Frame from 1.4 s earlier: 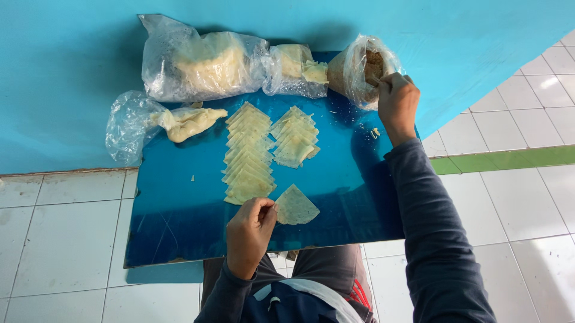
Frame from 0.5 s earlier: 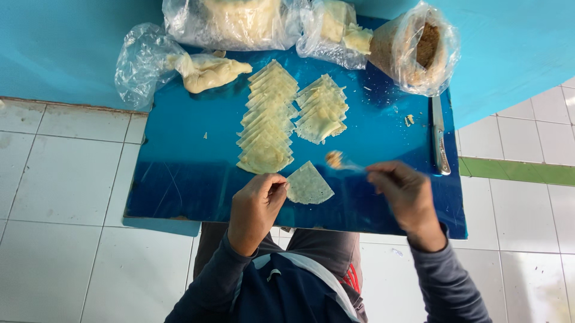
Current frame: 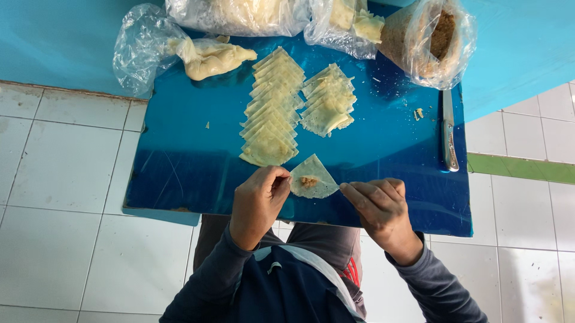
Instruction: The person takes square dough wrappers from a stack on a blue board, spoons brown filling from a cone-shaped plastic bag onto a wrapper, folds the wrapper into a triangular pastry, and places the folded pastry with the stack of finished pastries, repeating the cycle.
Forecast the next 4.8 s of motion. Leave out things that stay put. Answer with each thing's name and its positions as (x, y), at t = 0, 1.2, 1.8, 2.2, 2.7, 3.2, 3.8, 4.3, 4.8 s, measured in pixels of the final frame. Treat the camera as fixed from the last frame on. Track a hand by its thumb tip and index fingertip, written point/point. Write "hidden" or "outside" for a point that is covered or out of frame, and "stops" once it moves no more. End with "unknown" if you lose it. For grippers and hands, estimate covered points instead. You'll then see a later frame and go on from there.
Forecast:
left hand: (289, 180)/(285, 174) (292, 181)/(289, 174) (298, 182)/(298, 174) (302, 188)/(302, 176) stops
right hand: (350, 198)/(343, 185) (455, 72)/(461, 52) (334, 195)/(331, 184) (330, 191)/(327, 180) (321, 188)/(323, 173) (322, 186)/(320, 179) (315, 187)/(318, 179) (317, 188)/(316, 178) (320, 184)/(320, 178)

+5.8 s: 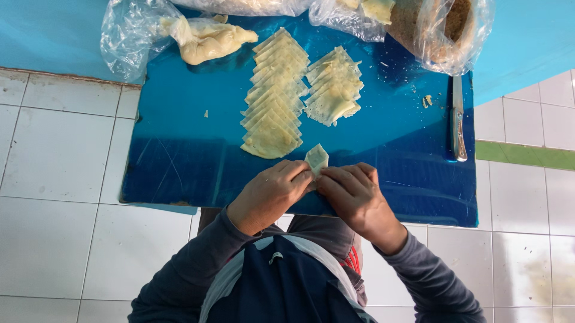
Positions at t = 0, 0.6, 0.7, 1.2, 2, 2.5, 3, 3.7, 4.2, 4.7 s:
thin dough wrapper: (316, 164) (317, 162) (318, 160) (319, 158) (317, 155) (315, 155) (316, 153) (316, 165) (313, 152) (308, 146)
left hand: (312, 190)/(311, 175) (310, 183)/(309, 169) (313, 176)/(313, 165) (314, 161)/(309, 151) (314, 165)/(309, 158) (310, 158)/(305, 155) (310, 157)/(302, 156) (301, 173)/(301, 169) (291, 157)/(288, 136) (250, 143)/(239, 127)
right hand: (324, 193)/(322, 177) (322, 177)/(322, 167) (324, 171)/(324, 166) (320, 177)/(319, 167) (320, 170)/(322, 162) (318, 164)/(320, 157) (324, 162)/(322, 152) (331, 178)/(323, 160) (307, 169)/(319, 130) (320, 157)/(317, 144)

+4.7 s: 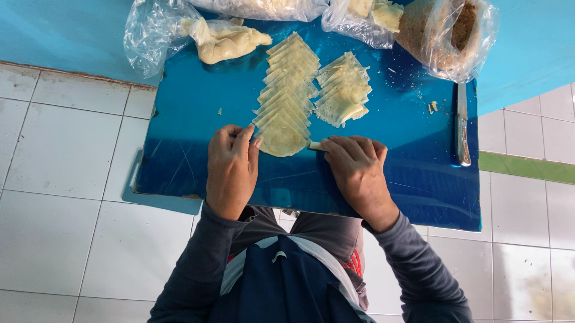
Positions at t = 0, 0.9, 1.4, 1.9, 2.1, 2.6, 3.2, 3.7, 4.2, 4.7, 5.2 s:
small clear plastic spoon: hidden hidden hidden hidden hidden hidden hidden (467, 34) (476, 25) (461, 44) (456, 73)
thin dough wrapper: (283, 139) (285, 138) (287, 138) (294, 126) (352, 123) (322, 162) stops
left hand: (260, 141)/(251, 125) (263, 147)/(256, 144) (273, 137)/(263, 127) (269, 133)/(268, 128) (272, 137)/(269, 130) (304, 167)/(299, 149) (307, 173)/(301, 165) (303, 173)/(298, 166) (302, 171)/(297, 166) stops
right hand: (328, 156)/(325, 144) (315, 204)/(311, 192) (301, 190)/(306, 167) (317, 120)/(314, 118) (359, 111)/(353, 107) (317, 189)/(314, 171) (457, 62)/(467, 55) (495, 26)/(489, 26) (490, 32)/(484, 29) (480, 39)/(475, 39) (486, 100)/(476, 94)

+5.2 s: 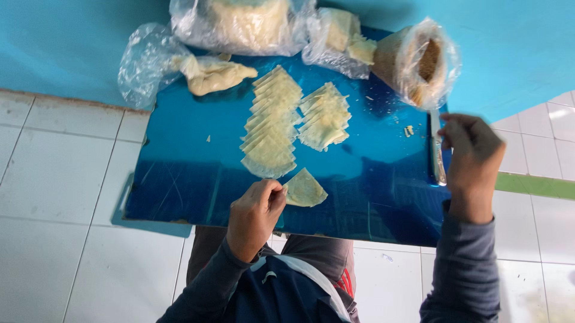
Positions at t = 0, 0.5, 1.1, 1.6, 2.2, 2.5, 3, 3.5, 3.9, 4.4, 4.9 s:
small clear plastic spoon: (425, 101) (315, 192) (317, 195) (405, 131) hidden hidden hidden hidden hidden hidden hidden
left hand: (287, 192)/(280, 188) (284, 193)/(278, 190) (284, 194)/(279, 191) (288, 195)/(282, 190) (285, 196)/(283, 188) (290, 198)/(290, 184) (299, 198)/(297, 186) (299, 204)/(299, 192) (298, 206)/(300, 190) (302, 213)/(299, 195) (301, 212)/(300, 192)
right hand: (453, 125)/(444, 120) (338, 198)/(334, 191) (350, 204)/(342, 195) (435, 155)/(427, 153) (355, 188)/(353, 175) (328, 202)/(329, 191) (327, 196)/(325, 190) (312, 197)/(314, 187) (310, 204)/(307, 191) (314, 208)/(307, 193) (310, 210)/(305, 191)

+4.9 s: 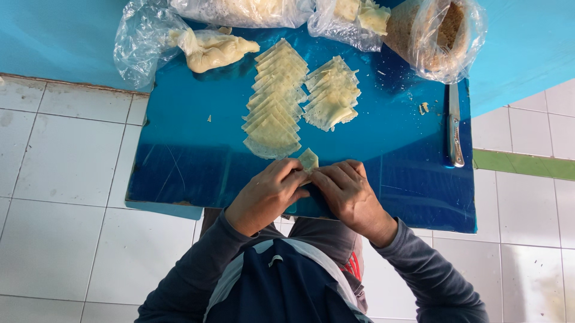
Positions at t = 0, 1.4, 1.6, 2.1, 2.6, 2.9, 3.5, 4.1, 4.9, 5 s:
thin dough wrapper: (308, 164) (310, 171) (311, 174) (312, 168) (311, 168) (311, 167) (308, 168) (308, 154) (330, 188) (320, 247)
left hand: (306, 194)/(305, 173) (298, 190)/(301, 179) (297, 185)/(296, 181) (305, 178)/(301, 170) (302, 175)/(299, 170) (307, 171)/(301, 166) (305, 173)/(300, 166) (296, 158)/(298, 140) (250, 144)/(248, 131) (244, 141)/(239, 129)
right hand: (316, 192)/(311, 172) (312, 191)/(310, 180) (309, 193)/(310, 179) (310, 185)/(311, 174) (314, 181)/(313, 170) (313, 183)/(314, 170) (317, 179)/(315, 168) (307, 168)/(314, 135) (339, 198)/(341, 188) (331, 251)/(328, 236)

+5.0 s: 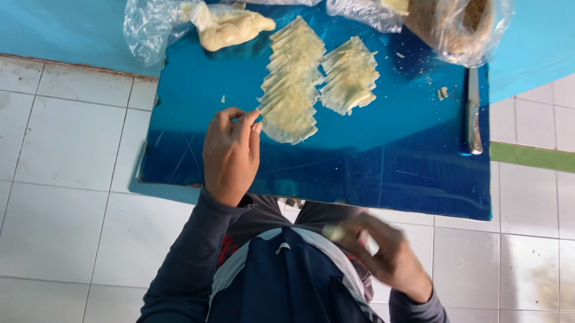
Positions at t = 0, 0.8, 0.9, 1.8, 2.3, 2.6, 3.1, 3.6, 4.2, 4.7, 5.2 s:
thin dough wrapper: (290, 125) (290, 125) (290, 125) (290, 125) (283, 114) (278, 109) (354, 93) (337, 147) (348, 150) stops
left hand: (259, 124)/(254, 110) (266, 132)/(259, 127) (265, 130)/(258, 123) (264, 112)/(252, 94) (258, 137)/(254, 127) (259, 136)/(255, 121) (290, 139)/(293, 124) (317, 148)/(314, 123) (309, 149)/(308, 141) stops
right hand: (346, 236)/(343, 221) (339, 276)/(321, 250) (345, 266)/(327, 236) (268, 134)/(277, 125) (277, 145)/(279, 138) (287, 120)/(287, 114) (374, 81)/(368, 77) (353, 162)/(346, 148) (492, 42)/(493, 37) (503, 20)/(501, 9) (499, 21)/(496, 18)

